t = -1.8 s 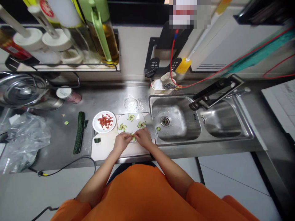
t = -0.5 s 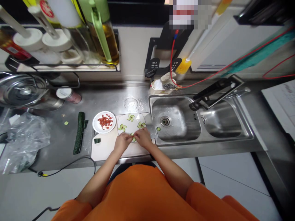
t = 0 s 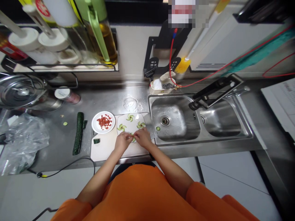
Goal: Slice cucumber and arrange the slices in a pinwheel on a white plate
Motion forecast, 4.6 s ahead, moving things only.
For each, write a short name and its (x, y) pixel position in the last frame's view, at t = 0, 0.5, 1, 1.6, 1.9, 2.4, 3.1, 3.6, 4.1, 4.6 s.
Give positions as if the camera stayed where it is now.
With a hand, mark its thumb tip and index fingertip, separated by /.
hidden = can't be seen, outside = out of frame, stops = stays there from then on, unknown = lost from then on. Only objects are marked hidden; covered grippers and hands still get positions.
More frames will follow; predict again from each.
left hand: (131, 137)/(132, 136) (131, 137)/(132, 136) (131, 137)/(131, 136) (128, 137)/(129, 135) (128, 137)/(129, 135) (127, 137)/(128, 135) (119, 141)/(117, 137) (123, 138)/(122, 135) (123, 139)/(121, 136) (120, 138)/(118, 136)
right hand: (135, 135)/(134, 136) (134, 135)/(134, 137) (135, 136)/(134, 137) (134, 136)/(133, 136) (134, 136)/(134, 137) (136, 136)/(135, 137) (150, 140)/(146, 134) (148, 138)/(144, 133) (148, 137)/(144, 133) (145, 136)/(145, 132)

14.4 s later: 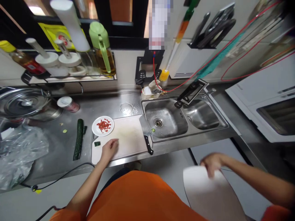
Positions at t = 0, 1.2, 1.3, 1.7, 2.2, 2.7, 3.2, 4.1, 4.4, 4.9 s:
black-handled kitchen knife: (146, 134) (146, 134) (146, 134) (146, 134) (144, 131) (144, 132) (136, 133) (137, 136) stops
short cucumber chunk: (97, 144) (97, 144) (97, 144) (97, 144) (107, 142) (127, 134) stops
left hand: (116, 142)/(117, 140) (112, 142)/(113, 141) (111, 143)/(113, 142) (102, 145)/(100, 144) (110, 142)/(105, 140) (128, 135)/(127, 132) (130, 136)/(130, 133) stops

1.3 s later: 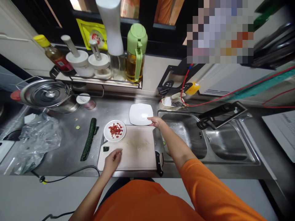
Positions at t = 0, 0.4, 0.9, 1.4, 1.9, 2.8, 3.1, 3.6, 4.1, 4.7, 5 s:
black-handled kitchen knife: (157, 151) (157, 151) (156, 147) (156, 150) (147, 148) (148, 153) (149, 153) (148, 153) (147, 151) (144, 148) (144, 148)
short cucumber chunk: (106, 149) (106, 149) (115, 150) (136, 146) stops
left hand: (120, 153)/(121, 152) (110, 153)/(108, 151) (118, 151)/(114, 148) (138, 148)/(138, 144) (140, 150)/(140, 146) stops
right hand: (146, 117)/(147, 117) (146, 118)/(151, 117) (153, 157)/(156, 151) (161, 163)/(159, 156) (151, 156)/(151, 153) (156, 163)/(151, 159) (157, 163)/(152, 160) (156, 161)/(152, 160) (155, 160)/(151, 159) (152, 156)/(148, 155) (152, 157)/(147, 154)

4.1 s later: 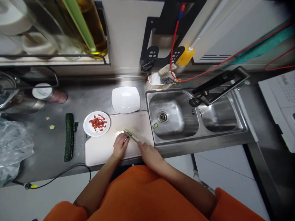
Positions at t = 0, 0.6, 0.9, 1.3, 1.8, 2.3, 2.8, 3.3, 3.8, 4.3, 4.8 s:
right hand: (145, 148)/(141, 146) (142, 144)/(138, 143) (143, 144)/(138, 142) (148, 150)/(142, 147) (148, 151)/(143, 149) (147, 149)/(142, 148) (144, 147)/(139, 145) (140, 143)/(136, 141) (148, 148)/(142, 145) (148, 151)/(143, 149) (147, 150)/(143, 149)

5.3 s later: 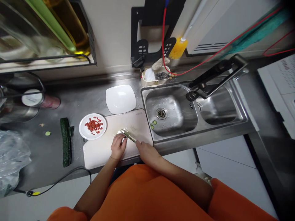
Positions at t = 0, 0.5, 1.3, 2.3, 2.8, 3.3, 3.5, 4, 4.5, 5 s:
black-handled kitchen knife: (133, 139) (130, 136) (134, 140) (133, 140) (130, 136) (130, 134) (135, 136) (135, 142) (135, 142) (131, 139)
right hand: (143, 147)/(138, 145) (139, 143)/(134, 141) (144, 147)/(139, 145) (143, 147)/(139, 146) (139, 143)/(135, 142) (139, 141)/(134, 139) (144, 144)/(138, 140) (144, 148)/(140, 147) (144, 149)/(139, 147) (140, 145)/(136, 144)

